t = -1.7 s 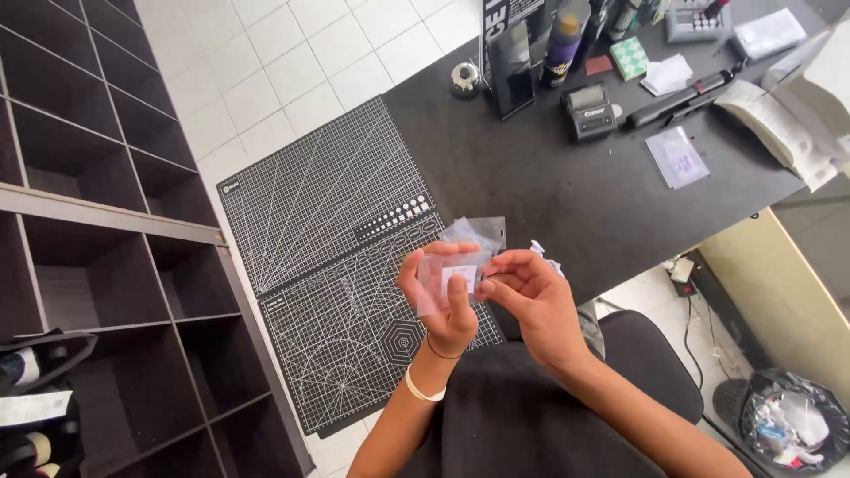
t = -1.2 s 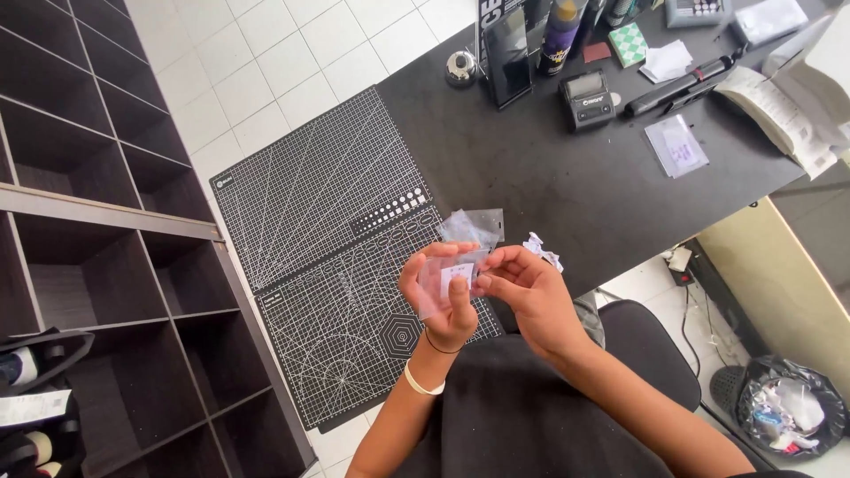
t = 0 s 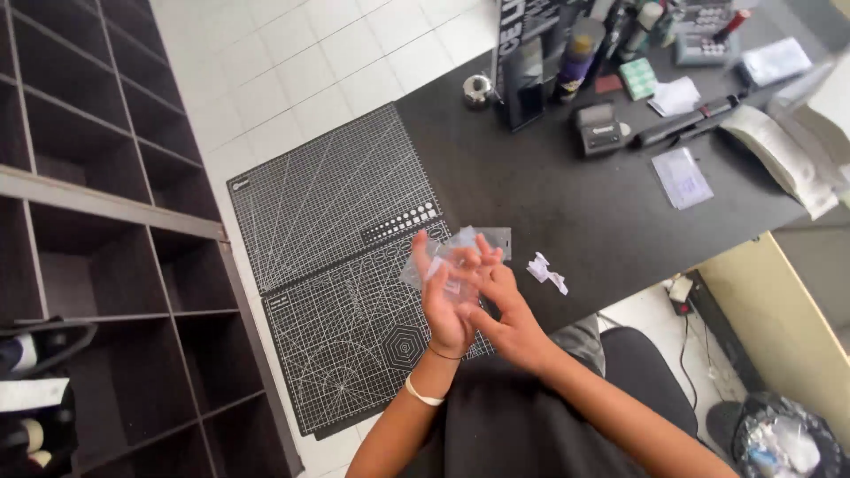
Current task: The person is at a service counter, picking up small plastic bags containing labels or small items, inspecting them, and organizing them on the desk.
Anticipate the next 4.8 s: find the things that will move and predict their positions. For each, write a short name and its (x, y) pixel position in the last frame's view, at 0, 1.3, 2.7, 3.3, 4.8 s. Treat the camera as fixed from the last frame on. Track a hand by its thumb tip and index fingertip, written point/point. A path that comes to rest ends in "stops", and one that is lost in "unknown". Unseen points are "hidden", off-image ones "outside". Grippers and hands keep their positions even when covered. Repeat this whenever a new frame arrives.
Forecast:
clear plastic sleeve: (440, 268) (469, 257) hidden hidden hidden
clear plastic sleeve: (683, 178) (683, 178) (470, 265) (444, 276) (455, 292)
white paper label: (445, 276) (536, 287) stops
white paper label with purple writing: (685, 185) (685, 185) (458, 250) (432, 273) (441, 292)
left hand: (443, 266)/(422, 232) (464, 258)/(437, 232) (479, 256)/(468, 218) (459, 269)/(429, 228) (475, 284)/(451, 246)
right hand: (460, 328)/(449, 294) (616, 239)/(624, 224) (557, 279)/(551, 254) (497, 310)/(482, 285) (490, 301)/(488, 294)

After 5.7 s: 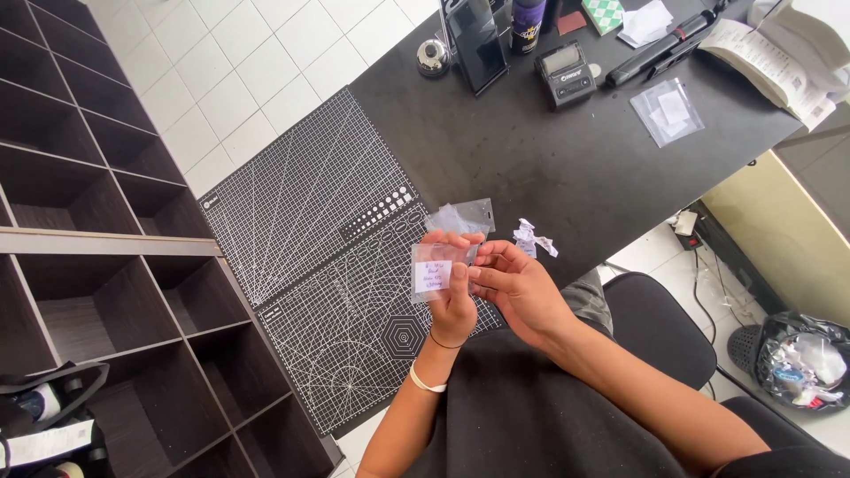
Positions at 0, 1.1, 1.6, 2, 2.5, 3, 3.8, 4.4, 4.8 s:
left hand: (464, 260)/(443, 233) (453, 264)/(430, 234) (457, 269)/(440, 238) (464, 269)/(449, 242) (447, 265)/(441, 242) (464, 271)/(455, 246) (444, 269)/(457, 256) (446, 248)/(451, 240) (408, 240)/(411, 222)
right hand: (467, 270)/(477, 250) (466, 274)/(472, 260) (467, 275)/(474, 254) (463, 275)/(469, 253) (472, 266)/(477, 253) (469, 266)/(477, 252) (465, 261)/(472, 263) (472, 264)/(462, 257) (466, 262)/(455, 265)

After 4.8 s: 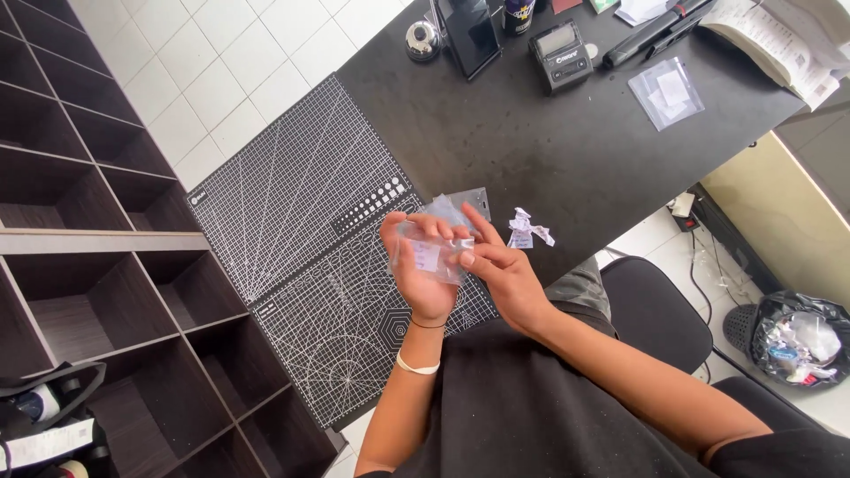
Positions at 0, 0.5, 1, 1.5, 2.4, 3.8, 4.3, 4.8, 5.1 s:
clear plastic sleeve: (433, 254) (433, 251) (436, 235) (444, 246) (433, 226) (452, 215) (452, 215) hidden hidden
clear plastic sleeve: (667, 93) (667, 93) (667, 93) (667, 93) (667, 93) (570, 146) (513, 224) (475, 253) (472, 256)
white paper label with purple writing: (425, 256) (429, 262) (433, 253) (436, 259) (517, 224) hidden hidden hidden hidden
white paper label: (672, 88) (672, 88) (672, 88) (672, 88) (672, 88) (568, 144) (516, 215) (476, 248) (473, 251)
left hand: (401, 237)/(404, 217) (414, 237)/(435, 223) (410, 230)/(422, 203) (398, 223)/(428, 221) (418, 205)/(427, 190) (548, 160)/(536, 161) (534, 202)/(522, 186) (488, 236)/(491, 230) (487, 239)/(489, 234)
right hand: (462, 257)/(450, 260) (426, 287)/(415, 261) (436, 276)/(428, 236) (432, 277)/(426, 239) (523, 232)/(513, 215) (613, 159)/(624, 80) (531, 207)/(531, 179) (494, 242)/(500, 212) (491, 246)/(500, 214)

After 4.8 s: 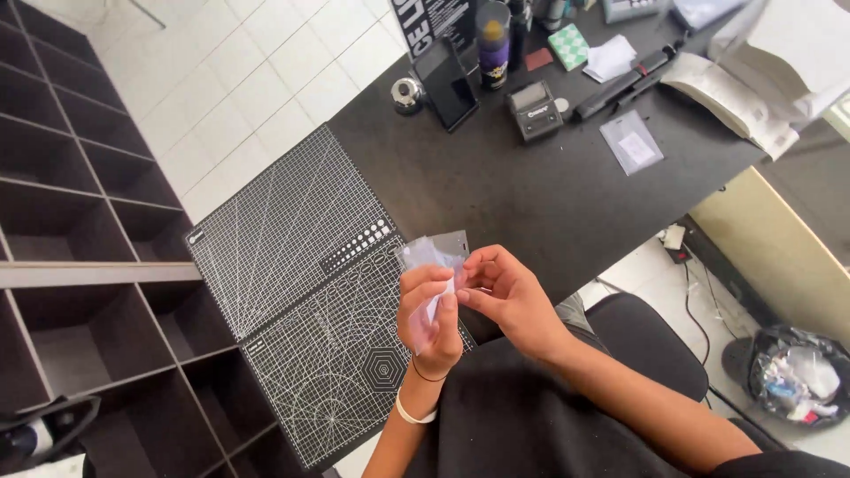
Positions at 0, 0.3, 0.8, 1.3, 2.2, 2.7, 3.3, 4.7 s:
clear plastic sleeve: (438, 305) (435, 308) (434, 312) (421, 306) (377, 282) (429, 268) (429, 268) hidden
clear plastic sleeve: (631, 142) (631, 142) (631, 142) (631, 142) (631, 142) (631, 142) (629, 149) (424, 326)
white paper label: (438, 301) (436, 304) (433, 306) (433, 295) (491, 273) (498, 284) (498, 284) hidden
white paper label: (635, 147) (635, 147) (635, 147) (635, 147) (635, 147) (635, 147) (633, 155) (415, 330)
left hand: (446, 292)/(449, 286) (446, 293)/(447, 290) (441, 291)/(447, 291) (404, 291)/(426, 290) (338, 273)/(368, 262) (415, 258)/(382, 248) (416, 299)/(403, 288) (433, 326)/(414, 297)
right hand: (458, 294)/(463, 265) (456, 297)/(464, 267) (454, 294)/(462, 274) (449, 295)/(452, 287) (491, 282)/(487, 299) (599, 201)/(614, 181) (627, 168)/(649, 142) (455, 321)/(460, 298)

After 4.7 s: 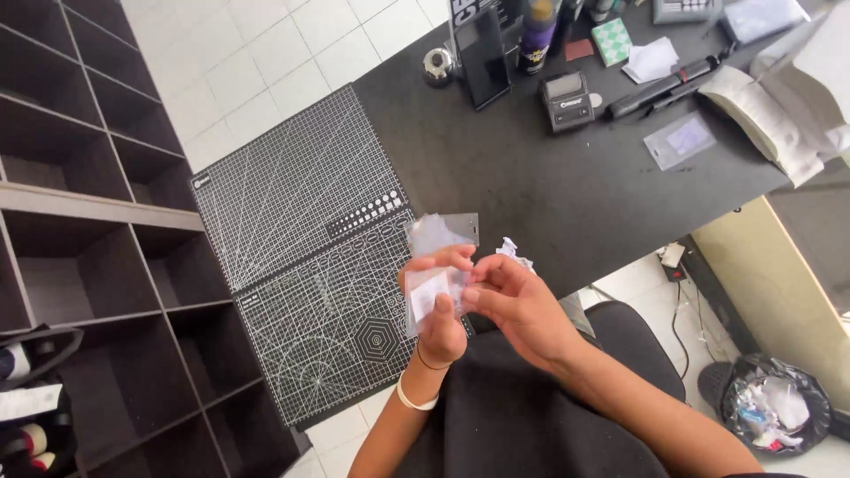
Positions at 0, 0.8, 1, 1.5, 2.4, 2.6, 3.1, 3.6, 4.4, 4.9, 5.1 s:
clear plastic sleeve: (437, 293) (440, 306) (434, 310) (440, 287) (432, 262) (421, 249) (438, 247) (438, 247) hidden hidden hidden
clear plastic sleeve: (679, 141) (679, 141) (679, 141) (679, 141) (679, 141) (679, 141) (704, 140) (629, 266) (434, 303) (450, 327) (454, 325)
white paper label: (428, 296) (437, 305) (431, 311) (423, 289) (458, 289) (500, 262) (507, 272) (507, 272) hidden hidden hidden
white paper label with purple writing: (687, 137) (687, 137) (687, 137) (687, 137) (687, 137) (687, 137) (710, 140) (619, 262) (425, 291) (436, 318) (435, 313)
left hand: (449, 293)/(432, 263) (442, 308)/(446, 285) (433, 312)/(440, 290) (394, 280)/(429, 272) (391, 246)/(441, 246) (403, 229)/(438, 243) (422, 252)/(397, 236) (476, 268)/(496, 263) (439, 272)/(426, 230) (433, 295)/(420, 265) (435, 294)/(424, 266)
right hand: (468, 294)/(476, 272) (461, 291)/(466, 278) (465, 291)/(467, 285) (438, 317)/(424, 275) (467, 299)/(463, 291) (507, 272)/(505, 265) (659, 154)/(716, 132) (593, 230)/(602, 241) (506, 297)/(505, 285) (479, 305)/(466, 283) (479, 303)/(468, 279)

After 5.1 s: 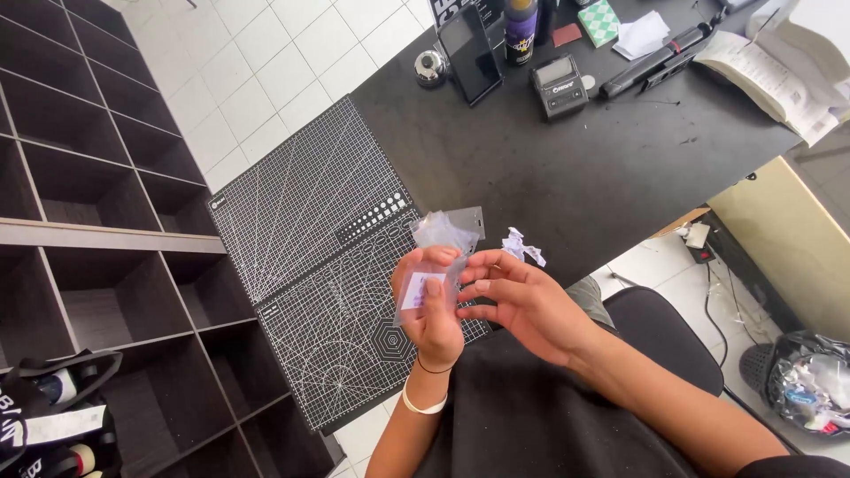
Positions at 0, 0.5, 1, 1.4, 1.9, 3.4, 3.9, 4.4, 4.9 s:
clear plastic sleeve: (429, 291) (444, 291) (442, 269) (447, 258) (444, 247) (418, 259) (422, 258) (426, 264) (437, 270)
white paper label with purple writing: (422, 289) (431, 293) (429, 271) (442, 265) (443, 264) (470, 292) stops
left hand: (433, 280)/(420, 254) (432, 284)/(425, 257) (419, 269)/(433, 241) (408, 247)/(441, 246) (393, 247)/(436, 244) (370, 253)/(415, 244) (372, 258)/(419, 246) (375, 285)/(427, 260) (393, 297)/(441, 269)
right hand: (478, 286)/(465, 264) (474, 279)/(471, 277) (456, 312)/(453, 259) (461, 287)/(441, 262) (459, 292)/(441, 261) (475, 274)/(468, 264) stops

